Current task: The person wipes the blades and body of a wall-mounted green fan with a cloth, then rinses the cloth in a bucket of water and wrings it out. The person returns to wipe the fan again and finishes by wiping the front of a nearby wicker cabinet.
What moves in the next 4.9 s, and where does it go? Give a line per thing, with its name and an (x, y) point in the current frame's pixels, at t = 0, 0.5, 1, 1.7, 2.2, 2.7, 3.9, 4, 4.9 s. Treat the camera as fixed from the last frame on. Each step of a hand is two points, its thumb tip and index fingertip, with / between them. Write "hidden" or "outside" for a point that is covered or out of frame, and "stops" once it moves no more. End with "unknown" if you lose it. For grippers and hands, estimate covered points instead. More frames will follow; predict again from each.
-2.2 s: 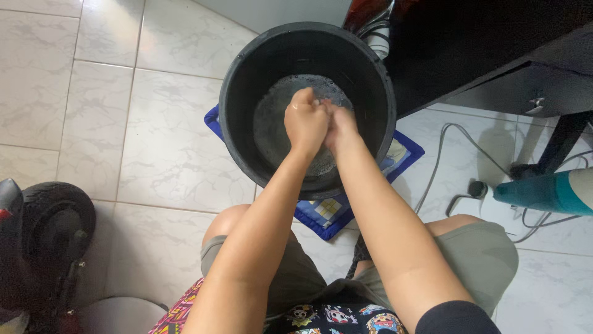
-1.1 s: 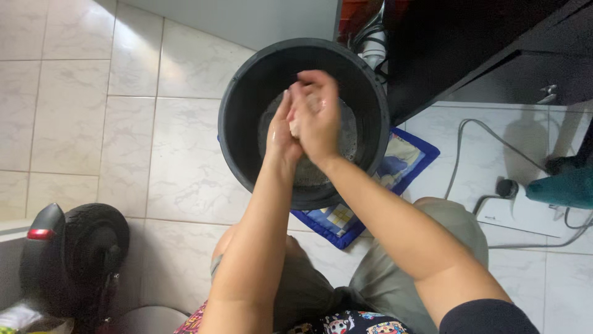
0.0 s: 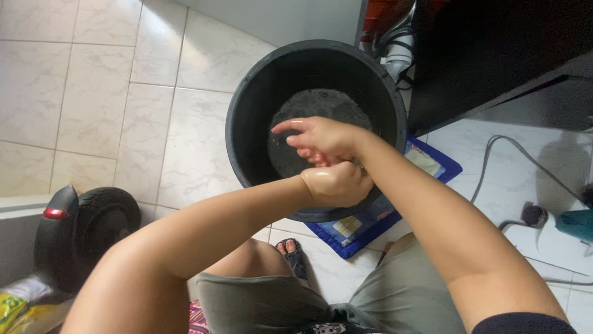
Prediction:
left hand: (354, 185)/(355, 174) (353, 154)/(367, 141) (349, 143)/(355, 128) (339, 163)/(341, 155) (278, 120)/(277, 135) (289, 116)/(289, 131) unknown
right hand: (291, 144)/(276, 134) (304, 112)/(290, 110) (305, 109)/(300, 116) (320, 105)/(311, 114) (332, 127)/(322, 118) (318, 168)/(316, 112) unknown

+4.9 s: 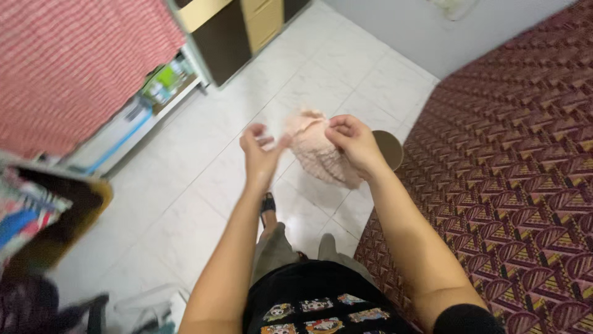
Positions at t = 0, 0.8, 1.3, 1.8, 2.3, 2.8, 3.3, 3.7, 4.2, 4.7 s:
pale pink cloth: (320, 148) outside outside outside outside outside outside outside outside outside
left hand: (287, 135)/(262, 124) outside outside outside outside outside outside outside outside outside
right hand: (328, 131)/(329, 126) outside outside outside outside outside outside outside outside outside

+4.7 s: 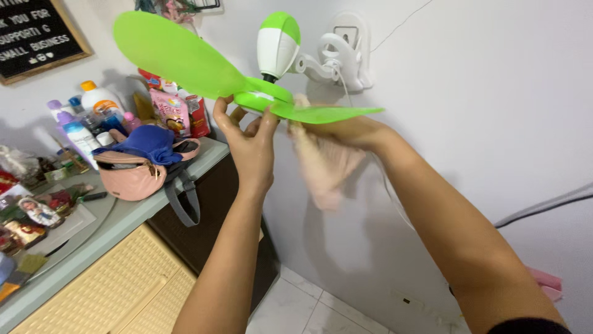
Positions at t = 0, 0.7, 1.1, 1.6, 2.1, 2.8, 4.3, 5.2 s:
pale pink cloth: (324, 165) (324, 163) (375, 179) (450, 156) (374, 123) (384, 158) (339, 166) (388, 177)
left hand: (272, 111)/(228, 93) (264, 108)/(230, 96) (266, 109)/(222, 93) (290, 119)/(236, 94) (295, 114)/(239, 91) (292, 116)/(238, 92) (283, 125)/(236, 100) (285, 122)/(237, 97)
right hand: (307, 123)/(301, 122) (310, 118)/(302, 118) (381, 148)/(374, 154) (501, 168)/(470, 132) (306, 124)/(301, 90) (357, 140)/(352, 122) (295, 118)/(308, 132) (386, 125)/(366, 140)

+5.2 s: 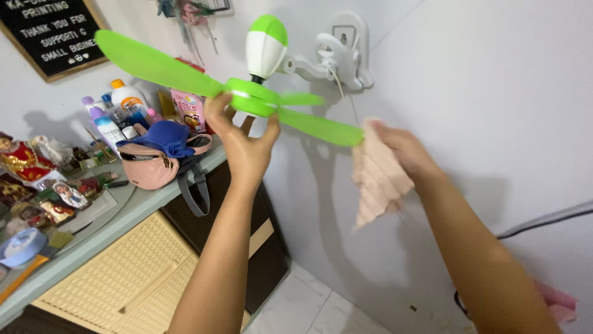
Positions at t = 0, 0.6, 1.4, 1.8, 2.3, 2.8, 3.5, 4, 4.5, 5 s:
pale pink cloth: (380, 176) (500, 102) (298, 159) (307, 172) (325, 159) (411, 175) (250, 38) (243, 29) (309, 45) (311, 105)
left hand: (276, 118)/(228, 93) (254, 114)/(237, 110) (267, 107)/(225, 89) (269, 106)/(229, 90) (263, 103)/(227, 89) (274, 114)/(228, 91) (271, 110)/(225, 92) (272, 109)/(228, 95) (273, 110)/(231, 97) (273, 115)/(229, 94)
right hand: (378, 123)/(360, 138) (559, 116)/(506, 72) (303, 134)/(293, 111) (279, 133)/(289, 122) (335, 158)/(312, 120) (409, 138)/(409, 135) (269, 74)/(258, 66) (265, 56)/(253, 44) (331, 54)/(328, 55) (309, 93)/(321, 94)

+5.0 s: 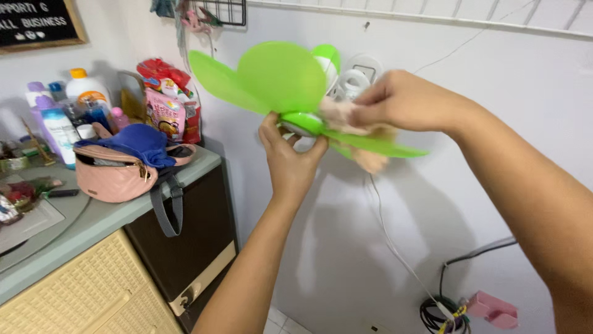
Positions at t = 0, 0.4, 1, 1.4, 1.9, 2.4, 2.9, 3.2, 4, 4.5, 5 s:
pale pink cloth: (359, 130) (366, 124) (373, 116) (346, 141) (379, 184) (348, 76) (410, 158) (343, 55) (420, 280) outside (370, 307)
left hand: (326, 134)/(282, 109) (327, 137)/(282, 107) (306, 128)/(283, 121) (307, 125)/(279, 117) (310, 126)/(275, 113) (320, 131)/(278, 109) (319, 130)/(272, 103) (326, 137)/(281, 106) (319, 249)/(305, 231) outside/(341, 319) (370, 300)/(363, 284)
right hand: (365, 120)/(366, 122) (387, 115)/(378, 114) (411, 92)/(399, 90) (352, 139)/(348, 127) (381, 174)/(375, 163) (355, 69)/(344, 71) (399, 139)/(388, 132) (391, 34)/(369, 31) (446, 268)/(443, 259) (353, 331)/(349, 315) (384, 301)/(378, 279)

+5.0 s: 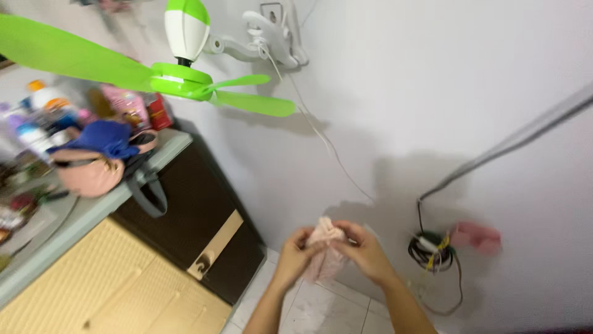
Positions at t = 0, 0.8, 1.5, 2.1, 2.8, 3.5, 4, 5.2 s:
pale pink cloth: (324, 250) (380, 249) (387, 258) (383, 301) (369, 304) (346, 313) outside (78, 290)
left hand: (324, 244)/(321, 230) (207, 88)/(141, 79) (260, 163)/(202, 160) (382, 303)/(373, 295) (369, 302)/(355, 297) (339, 300)/(332, 303) outside outside
right hand: (334, 243)/(332, 224) (387, 237)/(378, 224) (393, 258)/(387, 243) (436, 256)/(438, 245) (425, 254)/(430, 249) (356, 331)/(347, 300) (273, 314)/(267, 313) (65, 315)/(64, 293)

